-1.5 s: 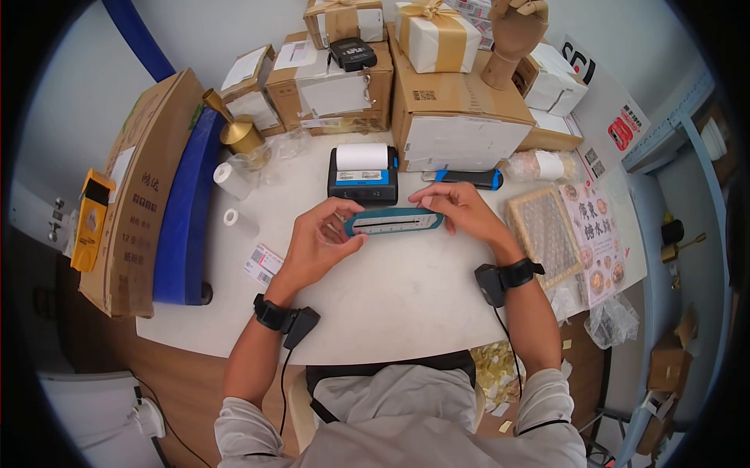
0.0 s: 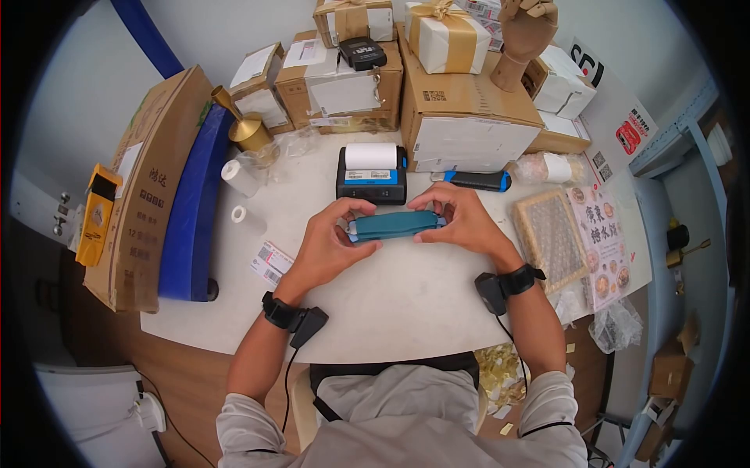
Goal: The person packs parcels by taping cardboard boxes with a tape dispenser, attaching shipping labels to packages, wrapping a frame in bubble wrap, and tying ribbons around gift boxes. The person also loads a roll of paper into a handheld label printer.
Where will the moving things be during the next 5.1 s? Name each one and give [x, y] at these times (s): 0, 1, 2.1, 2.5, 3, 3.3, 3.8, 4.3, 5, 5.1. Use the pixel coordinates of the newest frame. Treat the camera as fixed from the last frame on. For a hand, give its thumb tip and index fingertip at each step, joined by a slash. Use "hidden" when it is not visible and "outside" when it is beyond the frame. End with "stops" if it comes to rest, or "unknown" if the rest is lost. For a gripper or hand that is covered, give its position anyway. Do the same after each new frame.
left hand: [376, 248]/[374, 211] [373, 231]/[369, 202] [386, 255]/[381, 228] [384, 254]/[379, 226] [382, 250]/[376, 222] unknown
right hand: [418, 243]/[413, 210] [420, 223]/[410, 201] [414, 235]/[420, 226] [420, 230]/[420, 222] [420, 226]/[417, 217] [418, 227]/[417, 219] [420, 225]/[416, 217] [423, 221]/[419, 213] stops

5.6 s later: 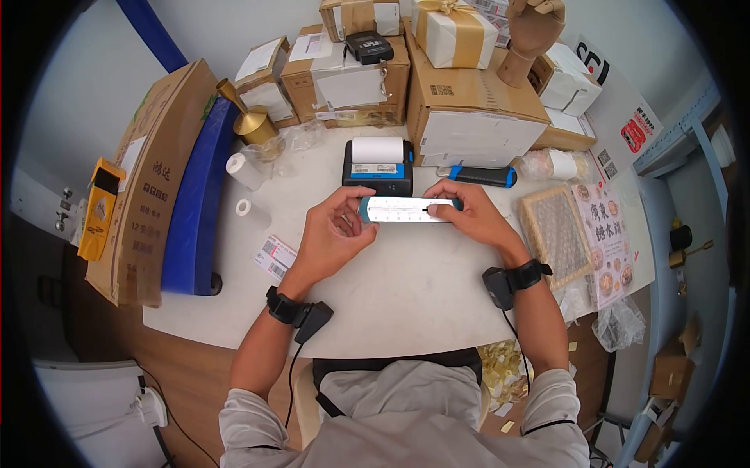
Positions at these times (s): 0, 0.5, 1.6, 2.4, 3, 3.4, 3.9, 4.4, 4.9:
left hand: [375, 228]/[374, 194] [365, 217]/[364, 187] [364, 218]/[367, 194] [364, 217]/[366, 192] [362, 207]/[359, 191] [364, 214]/[361, 190] [366, 217]/[363, 189] [366, 215]/[364, 191] [364, 210]/[360, 198]
right hand: [432, 211]/[427, 204] [433, 208]/[429, 199] [432, 206]/[432, 199] [436, 203]/[434, 198] [439, 198]/[437, 196] stops

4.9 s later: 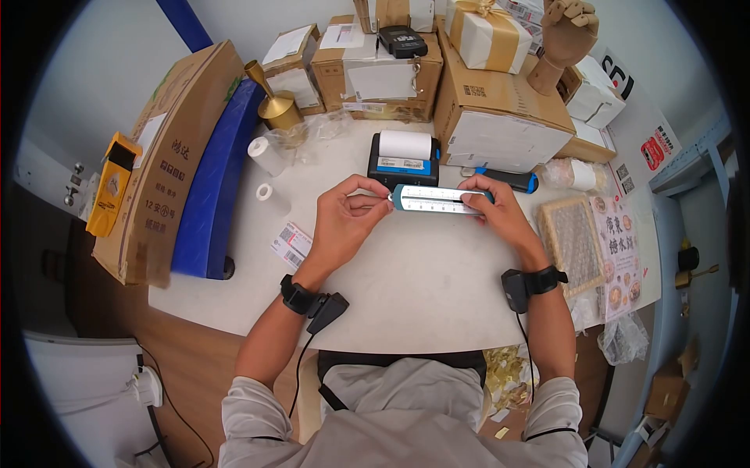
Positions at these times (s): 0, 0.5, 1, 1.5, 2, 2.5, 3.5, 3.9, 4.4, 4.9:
teal spring scale: [441, 200] [439, 197] [374, 46] [327, 37] [328, 44] stops
white gift box: [487, 39] [487, 39] [487, 39] [487, 39] [487, 39] [478, 28] [420, 231] [425, 234] [426, 232] [429, 238]
gold satin ribbon: [487, 12] [487, 12] [487, 12] [487, 12] [487, 12] [483, 11] [422, 223] [434, 231] [426, 224] [417, 219]
left hand: [389, 204]/[386, 192] [388, 203]/[380, 189] [409, 222]/[405, 218] [410, 226]/[406, 220] [408, 226]/[406, 218] [408, 228]/[405, 219] [410, 233]/[411, 210] [417, 249]/[419, 219] [406, 225]/[408, 214] [308, 154]/[317, 156]
right hand: [462, 197]/[459, 197] [454, 216]/[457, 195] [380, 66]/[391, 52] [313, 52]/[342, 41] [390, 19]/outside [464, 34]/[514, 7] [449, 253]/[434, 232] [478, 229]/[480, 218] [464, 196]/[461, 145] [461, 269]/[443, 171]

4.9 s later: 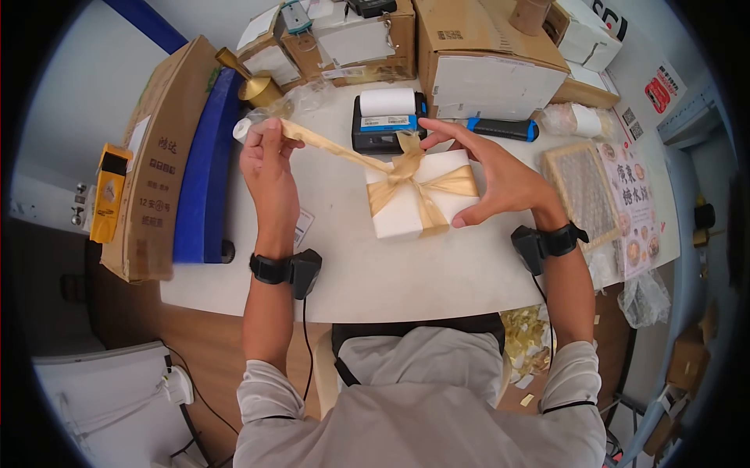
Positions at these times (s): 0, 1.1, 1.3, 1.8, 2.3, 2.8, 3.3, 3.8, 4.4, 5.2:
white gift box: [422, 194] [432, 200] [433, 201] [428, 203] [430, 204] [424, 178] [411, 189] [395, 202] [393, 210] [402, 195]
gold satin ribbon: [407, 175] [421, 185] [420, 183] [425, 182] [425, 179] [415, 152] [410, 161] [406, 174] [397, 197] [406, 182]
left hand: [281, 123]/[292, 125] [401, 196]/[414, 188] [386, 184]/[398, 183] [362, 170]/[381, 159] [368, 159]/[372, 159] [355, 178]/[349, 176] [341, 145]/[334, 149] [344, 139]/[339, 144] [352, 139]/[348, 140] [356, 142]/[353, 150]
right hand: [456, 224]/[425, 121] [432, 200]/[438, 177] [442, 193]/[443, 176] [448, 178]/[450, 164] [447, 157]/[446, 151] [466, 115]/[453, 120] [470, 127]/[438, 140] [464, 151]/[435, 161] [452, 178]/[420, 199] [446, 141]/[432, 165]

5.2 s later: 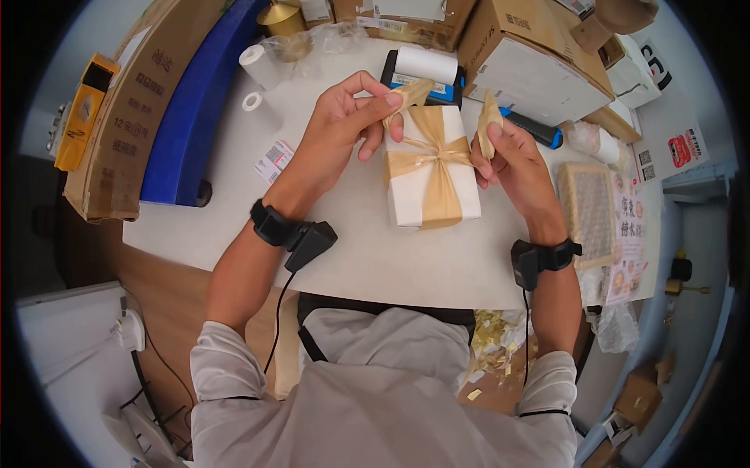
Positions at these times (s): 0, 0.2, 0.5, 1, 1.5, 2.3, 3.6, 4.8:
white gift box: [432, 167] [434, 169] [436, 174] [425, 173] [424, 179] [459, 184] [437, 194] [446, 179]
gold satin ribbon: [441, 154] [444, 154] [446, 161] [437, 151] [431, 152] [463, 145] [437, 159] [448, 151]
left hand: [397, 94]/[389, 103] [397, 99]/[388, 108] [403, 106]/[401, 95] [420, 136]/[409, 121] [430, 142]/[428, 128] [448, 125]/[442, 109] [431, 129]/[432, 119] [433, 151]/[440, 139]
right hand: [494, 123]/[470, 144] [496, 125]/[478, 147] [497, 156]/[468, 125] [466, 177]/[455, 148] [448, 171]/[448, 149] [478, 130]/[475, 124] [439, 175]/[445, 144] [455, 147]/[459, 137]

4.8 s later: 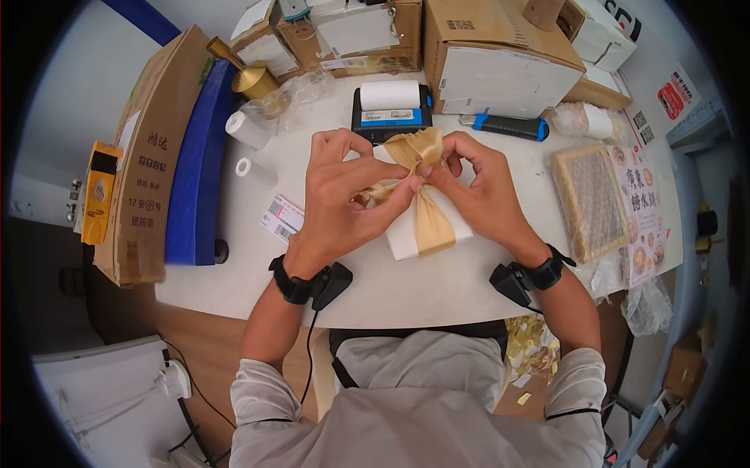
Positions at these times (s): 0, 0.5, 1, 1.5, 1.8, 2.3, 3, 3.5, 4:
left hand: [403, 183]/[405, 170] [413, 191]/[409, 178] [405, 185]/[405, 167] [403, 182]/[401, 164] [399, 183]/[398, 161] [416, 190]/[419, 169] [377, 143]/[377, 153] [411, 182]/[407, 176] [419, 189]/[414, 179]
right hand: [425, 172]/[429, 161] [427, 179]/[429, 162] [426, 174]/[425, 145] [424, 180]/[426, 161] [424, 179]/[420, 165] [427, 177]/[424, 168] [448, 153]/[456, 155] [438, 166]/[442, 158] [424, 181]/[425, 160]

